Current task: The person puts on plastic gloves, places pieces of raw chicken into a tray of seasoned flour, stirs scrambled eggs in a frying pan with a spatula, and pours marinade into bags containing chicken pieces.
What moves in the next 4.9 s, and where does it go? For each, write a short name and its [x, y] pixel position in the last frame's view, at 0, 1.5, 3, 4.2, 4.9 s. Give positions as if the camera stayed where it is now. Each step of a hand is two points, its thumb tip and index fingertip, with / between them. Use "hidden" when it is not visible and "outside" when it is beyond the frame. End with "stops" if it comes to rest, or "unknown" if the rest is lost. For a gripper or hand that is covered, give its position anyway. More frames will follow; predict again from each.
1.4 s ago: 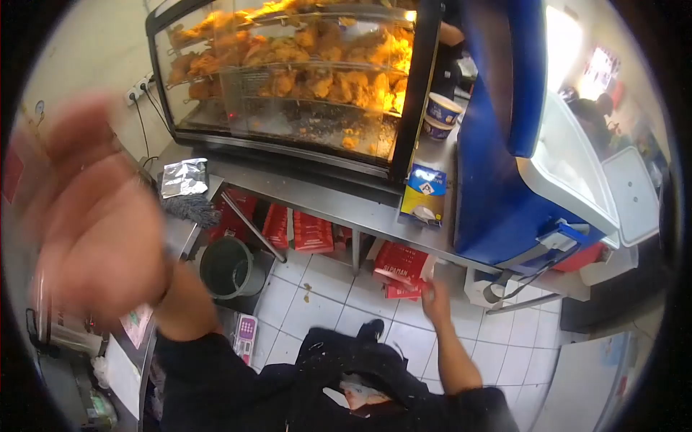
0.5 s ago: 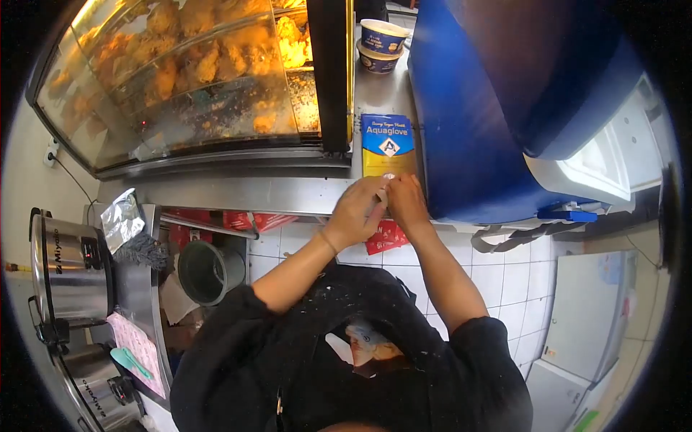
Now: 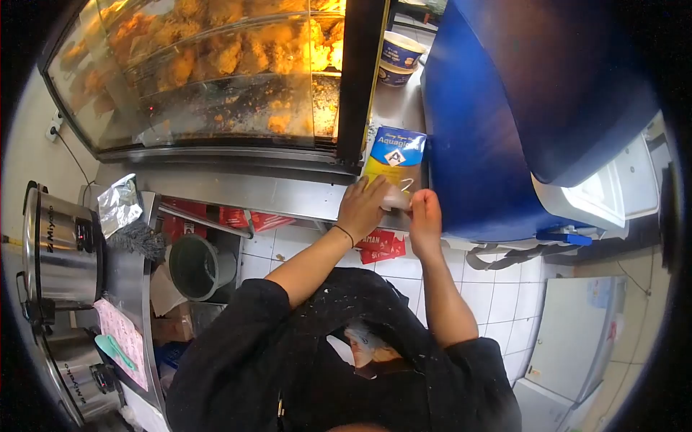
clear plastic glove: [397, 199] [343, 316] outside outside hidden
left hand: [379, 208]/[385, 182] [275, 323]/[280, 322] outside outside unknown
right hand: [416, 196]/[414, 198] [375, 291]/[364, 278] outside outside outside

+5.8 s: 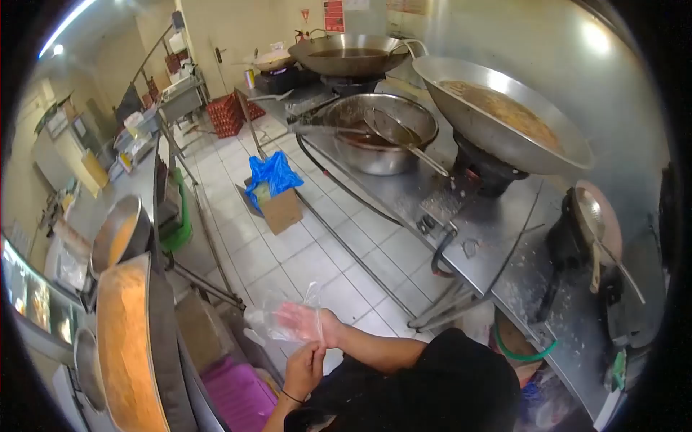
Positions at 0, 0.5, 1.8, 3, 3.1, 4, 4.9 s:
clear plastic glove: [287, 321] [286, 240] outside outside outside outside outside
left hand: [322, 351]/[321, 349] [313, 259]/[314, 259] outside unknown
right hand: [301, 305]/[281, 305] [306, 221]/[277, 225] unknown

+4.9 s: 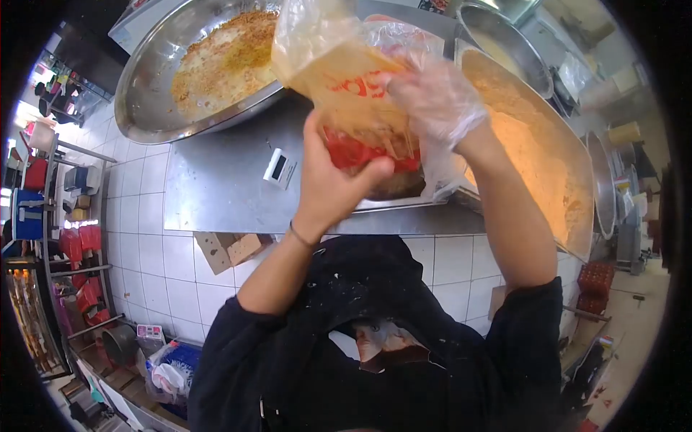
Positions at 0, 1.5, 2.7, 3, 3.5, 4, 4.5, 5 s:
clear plastic glove: [443, 106] [412, 170] [471, 159] [475, 173] [488, 130] [514, 158] [472, 140] [557, 90]
orange-stained chicken bag with red print: [357, 103] [357, 67] [381, 73] [398, 53] [433, 87] [426, 50] [412, 56] [460, 50]
left hand: [371, 152]/[331, 114] [332, 58]/[321, 38] [357, 70]/[348, 58] [347, 37]/[354, 26] [425, 33]/outside [327, 36]/[391, 16] [358, 47]/[365, 38] [320, 20]/[391, 7]
right hand: [384, 87]/[391, 79] [398, 171]/[386, 164] [422, 130]/[427, 140] [454, 120]/[440, 118] [441, 106]/[445, 78] [453, 141]/[464, 90] [402, 130]/[403, 105] [489, 86]/[469, 55]

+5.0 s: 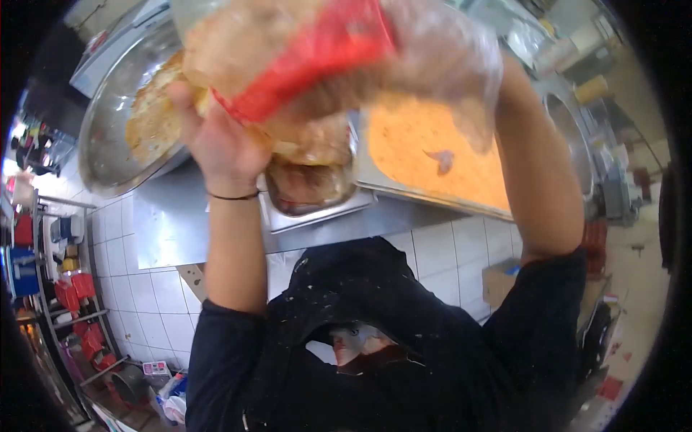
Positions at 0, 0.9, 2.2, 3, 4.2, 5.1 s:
clear plastic glove: [443, 54] [529, 134] [484, 102] [539, 144] [531, 125] [553, 155]
orange-stained chicken bag with red print: [292, 59] [315, 78] [410, 31] [287, 89] hidden [285, 111]
raw chicken piece: hidden [486, 133] hidden [465, 133] stops
raw chicken piece: hidden hidden hidden [508, 136] [507, 138] [530, 169]
left hand: [177, 82]/[241, 39] [274, 108]/[291, 81] [417, 27]/[391, 6] [238, 89]/[239, 73] unknown
right hand: [346, 81]/[326, 54] [504, 120]/[500, 132] [425, 83]/[417, 51] [520, 121]/[516, 112] [528, 89]/[515, 98] [551, 127]/[536, 125]

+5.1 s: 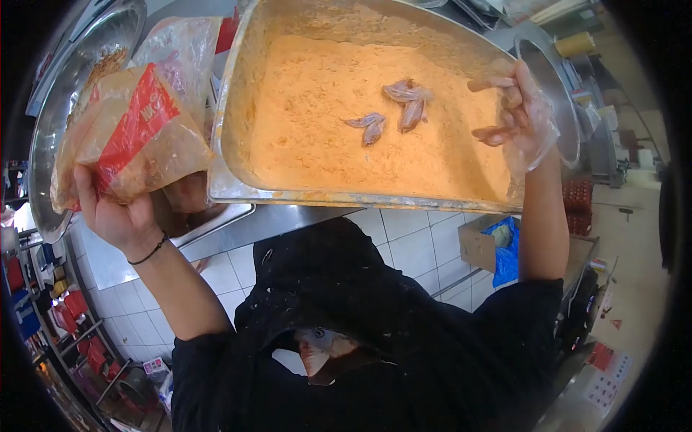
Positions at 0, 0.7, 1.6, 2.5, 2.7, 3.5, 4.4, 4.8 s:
clear plastic glove: [527, 119] [437, 98] [473, 122] [492, 101] [429, 109] [173, 209] [139, 229] [471, 148]
orange-stained chicken bag with red print: [132, 135] [130, 146] [132, 141] [129, 147] [123, 147] [70, 176] [95, 162] [66, 166]
raw chicken piece: [493, 135] [395, 101] stops
left hand: [77, 170]/[82, 143] [77, 178]/[82, 152] [78, 169]/[83, 146] [78, 181]/[83, 156] [77, 172]/[80, 145] [24, 188]/[61, 147] [82, 136]/[86, 121] unknown
right hand: [523, 79]/[499, 75] [401, 101]/[409, 101] [459, 128]/[458, 122] [462, 84]/[453, 79] [377, 80]/[356, 53] [135, 136]/[132, 120] [93, 236]/[99, 216] [414, 118]/[421, 90]

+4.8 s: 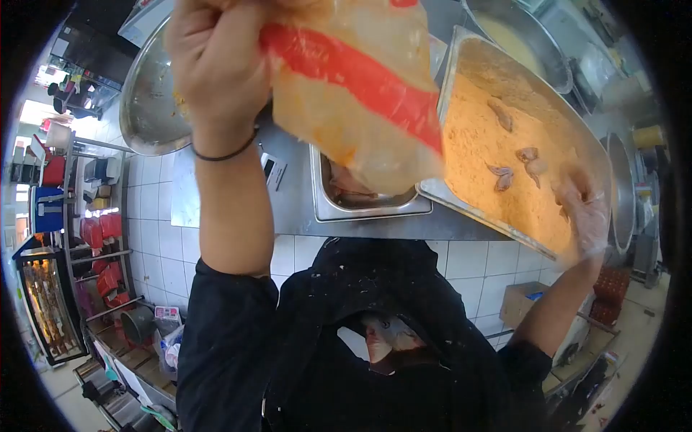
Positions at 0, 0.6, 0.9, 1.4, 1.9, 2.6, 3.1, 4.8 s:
clear plastic glove: [584, 216] [488, 142] [503, 149] [509, 167] [563, 206] [572, 253] [566, 259] hidden
orange-stained chicken bag with red print: [351, 81] [361, 80] [365, 85] [287, 93] [564, 140] [582, 200] [571, 207] hidden
clear plastic bag with red panel: [392, 43] [392, 43] [392, 43] [392, 43] [395, 51] [335, 53] [456, 78] hidden
clear bag of marinated chicken: [355, 181] [355, 181] [355, 181] [355, 181] [355, 181] [355, 181] [371, 136] hidden
small raw chicken piece: [569, 189] [572, 219] [572, 219] hidden hidden hidden hidden hidden
left hand: [238, 4]/outside [292, 79]/[293, 55] [294, 92]/[288, 69] [232, 102]/[204, 82] [406, 70]/[372, 21] [253, 61]/[228, 39] [374, 122]/[372, 73] unknown
right hand: [562, 188]/[566, 171] [439, 73]/[436, 48] [481, 72]/[465, 51] [523, 91]/[501, 63] [584, 133]/[585, 112] [602, 226]/[603, 197] [601, 226]/[598, 196] unknown

